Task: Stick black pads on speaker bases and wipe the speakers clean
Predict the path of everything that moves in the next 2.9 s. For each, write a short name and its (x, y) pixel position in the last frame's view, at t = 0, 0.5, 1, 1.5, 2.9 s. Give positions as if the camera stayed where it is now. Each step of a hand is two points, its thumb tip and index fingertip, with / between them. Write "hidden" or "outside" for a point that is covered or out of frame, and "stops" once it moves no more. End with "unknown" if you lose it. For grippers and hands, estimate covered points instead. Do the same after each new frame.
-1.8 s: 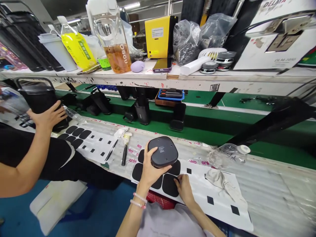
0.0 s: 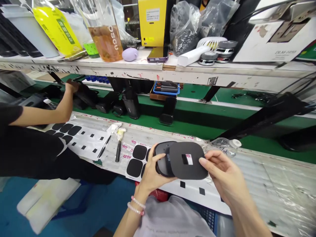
black pad with square cutout: hidden (155, 147) (142, 155) (141, 161) hidden
left hand: (176, 176)/(164, 154) (172, 180)/(158, 149) (173, 185)/(155, 145) (173, 184)/(155, 145) (171, 177)/(154, 146)
right hand: (201, 157)/(205, 154) (191, 153)/(198, 153) (179, 153)/(183, 151) (177, 153)/(183, 152) (178, 151)/(181, 152)

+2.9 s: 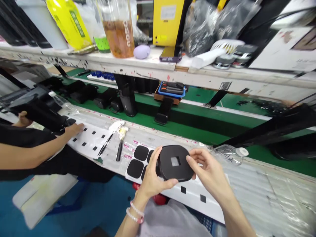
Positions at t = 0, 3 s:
black speaker: (172, 165) (172, 156)
black pad with square cutout: (176, 162) (174, 154)
left hand: (176, 182)/(160, 148) (177, 171)/(159, 143)

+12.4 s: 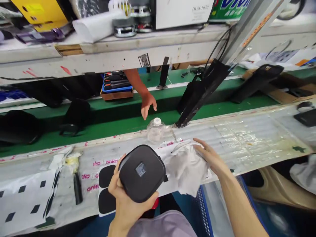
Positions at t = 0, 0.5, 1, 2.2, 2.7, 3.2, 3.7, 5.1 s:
black speaker: (142, 174) (141, 168) hidden (143, 175) (143, 176) (140, 173) (139, 174) (145, 183)
black pad with square cutout: (142, 172) (141, 167) hidden (143, 172) (143, 174) (138, 186) hidden (132, 161)
white wiping cloth: (187, 168) (179, 158) (180, 151) (184, 157) (164, 196) stops
left hand: (150, 183)/(124, 172) (152, 175)/(125, 161) unknown
right hand: (193, 145)/(192, 140) (191, 162)/(192, 151) (196, 144)/(193, 143) (179, 148)/(173, 139) (150, 152)/(153, 154) (155, 167)/(155, 175) unknown

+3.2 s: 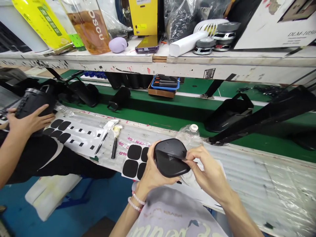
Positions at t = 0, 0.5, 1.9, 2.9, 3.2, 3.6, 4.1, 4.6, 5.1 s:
black speaker: (170, 158) (170, 158) (173, 166) (173, 163) (175, 166) (174, 164) (178, 170) (174, 163) (169, 157)
black pad with square cutout: (172, 163) hidden (171, 146) (186, 138) (173, 141) (166, 140) (175, 147) (193, 148) (192, 154)
left hand: (178, 178)/(157, 144) (179, 178)/(156, 143) (163, 159)/(165, 151) (164, 160)/(160, 147) (164, 160)/(168, 150) (161, 153)/(163, 141) (165, 157)/(169, 147) (163, 157)/(165, 154) (177, 179)/(163, 143)

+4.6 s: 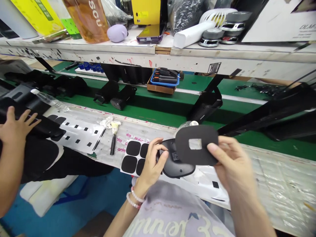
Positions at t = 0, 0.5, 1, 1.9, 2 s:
black speaker: (175, 159) (171, 154) (171, 154) (172, 156) (172, 156)
black pad with square cutout: (197, 145) (195, 151) (195, 148) (176, 152) (176, 152)
left hand: (165, 153)/(166, 150) (179, 175)/(164, 140) (178, 174)/(163, 138) (180, 177)/(160, 137) (180, 177)/(160, 137)
right hand: (209, 143)/(212, 140) (206, 149)/(218, 128) (204, 148)/(210, 148) (184, 146)/(191, 148) (184, 146)/(191, 148)

